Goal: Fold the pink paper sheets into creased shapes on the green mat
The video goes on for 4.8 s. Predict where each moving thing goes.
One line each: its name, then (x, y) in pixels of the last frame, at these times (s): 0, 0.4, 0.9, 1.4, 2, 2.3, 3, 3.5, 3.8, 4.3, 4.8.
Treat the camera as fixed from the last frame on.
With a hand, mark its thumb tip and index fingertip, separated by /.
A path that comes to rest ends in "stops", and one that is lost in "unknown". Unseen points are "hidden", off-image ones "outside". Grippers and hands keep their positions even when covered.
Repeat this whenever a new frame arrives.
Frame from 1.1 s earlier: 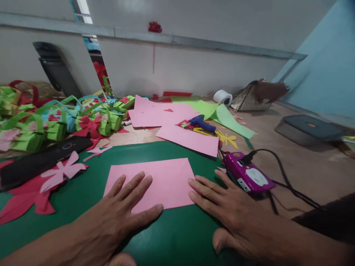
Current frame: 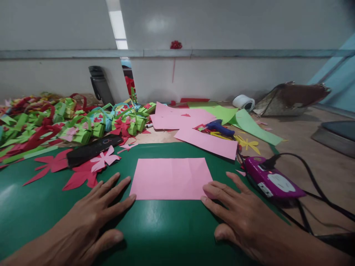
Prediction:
creased pink paper sheet: (171, 178) (169, 176) (170, 168) (170, 169) (171, 169) (173, 169) (173, 168) (174, 169) (174, 169) (173, 169) (181, 172)
left hand: (122, 235)/(139, 198) (137, 202)/(144, 192) (167, 186)/(169, 188) (166, 194)/(169, 192) (167, 195)/(170, 192) (174, 200)/(176, 191) (178, 199)/(179, 194) (146, 197)/(153, 194) (131, 197)/(140, 195) (135, 164)/(136, 157) (162, 158)/(167, 155)
right hand: (209, 229)/(201, 204) (208, 212)/(201, 202) (195, 181)/(182, 184) (208, 190)/(177, 189) (243, 195)/(212, 192) (246, 191)/(214, 187) (206, 184)/(191, 189) (205, 185)/(189, 188) (206, 184)/(191, 189) (206, 174)/(190, 166) (204, 153)/(196, 142)

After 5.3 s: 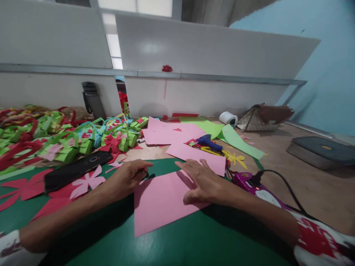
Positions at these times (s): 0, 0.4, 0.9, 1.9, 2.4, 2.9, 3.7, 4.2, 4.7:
creased pink paper sheet: (171, 197) (177, 217) (161, 198) (154, 195) (160, 202) (164, 201) (159, 198) (158, 197) (155, 192)
left hand: (148, 173)/(153, 170) (146, 174)/(150, 170) (135, 147)/(150, 159) (134, 171)/(133, 155) (138, 173)/(131, 152) (135, 180)/(131, 168) (127, 190)/(122, 189) (131, 189)/(124, 191) (128, 192)/(124, 192)
right hand: (184, 202)/(175, 163) (182, 192)/(176, 179) (192, 176)/(192, 186) (197, 252)/(182, 245) unknown

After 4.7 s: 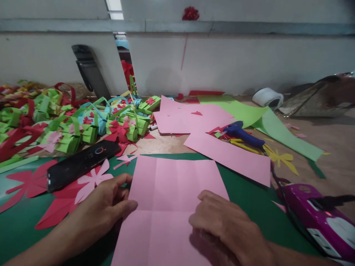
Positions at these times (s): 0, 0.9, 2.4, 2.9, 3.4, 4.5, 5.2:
creased pink paper sheet: (177, 211) (181, 210) (178, 211) (178, 188) (173, 185) stops
left hand: (141, 201)/(136, 198) (141, 203)/(146, 199) unknown
right hand: (200, 231)/(189, 232) (179, 227)/(170, 215) (239, 185)/(213, 162) unknown

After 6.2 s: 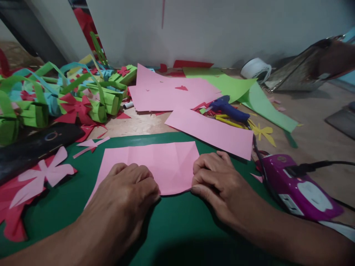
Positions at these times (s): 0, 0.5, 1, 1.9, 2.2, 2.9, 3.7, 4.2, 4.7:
left hand: (152, 189)/(153, 204) (154, 183)/(153, 198) (156, 181)/(150, 198) (155, 180)/(149, 193) (154, 180)/(148, 192) (154, 181)/(149, 196) (142, 193)/(156, 198) (151, 197)/(165, 193) (149, 196)/(162, 193)
right hand: (193, 181)/(198, 195) (201, 175)/(207, 189) (202, 175)/(206, 187) (202, 175)/(206, 186) (202, 175)/(207, 187) (209, 174)/(214, 187) (201, 192)/(177, 182) (200, 195)/(179, 187) (237, 192)/(212, 182)

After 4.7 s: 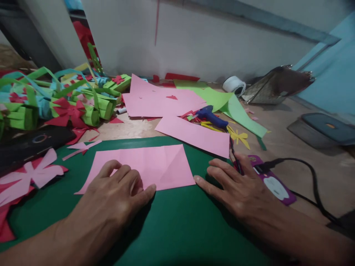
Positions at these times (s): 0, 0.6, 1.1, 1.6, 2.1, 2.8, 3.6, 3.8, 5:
creased pink paper sheet: (139, 168) (153, 172) (153, 171) (155, 171) (155, 170) (155, 170) (156, 171) (155, 171) (155, 174)
left hand: (138, 195)/(151, 192) (147, 188)/(155, 195) (128, 189)/(120, 207) (114, 184)/(100, 206) (107, 186)/(97, 202) (106, 187)/(108, 190) (103, 201)/(145, 191) (88, 204)/(128, 193) (142, 237)/(147, 205)
right hand: (216, 187)/(197, 180) (166, 187)/(165, 195) (160, 187)/(162, 194) (160, 186)/(163, 193) (160, 186)/(164, 194) (161, 184)/(164, 192) (162, 184)/(164, 192) (162, 184)/(165, 193) (164, 186)/(166, 195)

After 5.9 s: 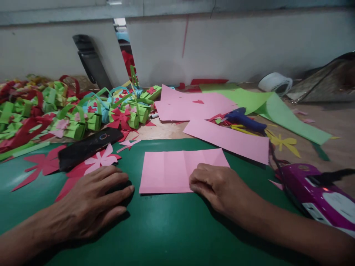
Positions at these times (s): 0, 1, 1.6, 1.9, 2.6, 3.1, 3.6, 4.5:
creased pink paper sheet: (186, 171) (178, 171) (179, 173) (180, 173) (170, 161) (164, 160) stops
left hand: (126, 205)/(135, 194) (181, 222)/(183, 213) (180, 220)/(187, 210) (181, 220)/(186, 210) (156, 182)/(169, 182) (175, 190)/(176, 186) (173, 189)/(176, 188) (172, 190)/(173, 190)
right hand: (193, 183)/(197, 192) (189, 198)/(204, 196) (214, 197)/(227, 198) (230, 198)/(244, 199) (217, 177)/(218, 180) (190, 178)/(204, 180) (206, 176)/(217, 176) (188, 175)/(203, 173)

